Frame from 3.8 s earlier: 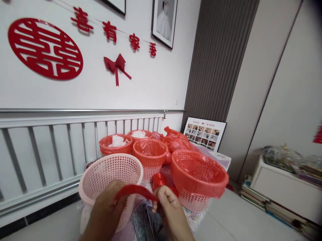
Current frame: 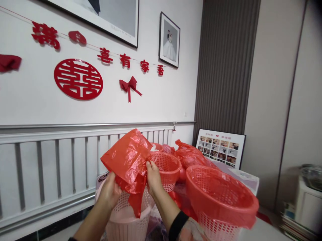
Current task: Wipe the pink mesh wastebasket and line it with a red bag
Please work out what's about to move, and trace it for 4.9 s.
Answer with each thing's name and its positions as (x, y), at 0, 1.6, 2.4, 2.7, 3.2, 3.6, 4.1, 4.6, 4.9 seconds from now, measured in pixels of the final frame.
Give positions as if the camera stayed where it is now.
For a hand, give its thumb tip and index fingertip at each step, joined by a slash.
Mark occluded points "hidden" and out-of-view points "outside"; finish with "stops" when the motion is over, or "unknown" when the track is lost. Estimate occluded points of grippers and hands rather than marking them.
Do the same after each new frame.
red plastic bag: (129, 163) (133, 166) (134, 195) (133, 190) (135, 198) (132, 201) (134, 182) (134, 185) (135, 185)
left hand: (121, 168)/(121, 165) (116, 177)/(109, 161) (126, 179)/(131, 178) (124, 176)/(128, 175) (133, 176)/(132, 171) (137, 177)/(137, 180) (114, 167)/(115, 167) (116, 165)/(114, 167) (118, 168)/(117, 168)

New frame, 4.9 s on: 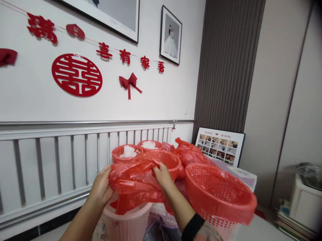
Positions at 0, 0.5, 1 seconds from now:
red plastic bag: (135, 183) (137, 185) (133, 171)
left hand: (118, 165)/(117, 166) (124, 186)/(124, 170) (103, 162)/(106, 164)
right hand: (151, 166)/(150, 163) (151, 159)/(150, 159) (158, 160)/(163, 162)

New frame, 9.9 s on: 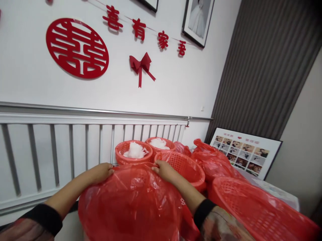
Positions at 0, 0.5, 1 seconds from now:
left hand: (118, 169)/(111, 175) (117, 174)/(111, 180) (101, 171)/(100, 166)
right hand: (153, 167)/(155, 169) (155, 167)/(155, 164) (166, 173)/(161, 168)

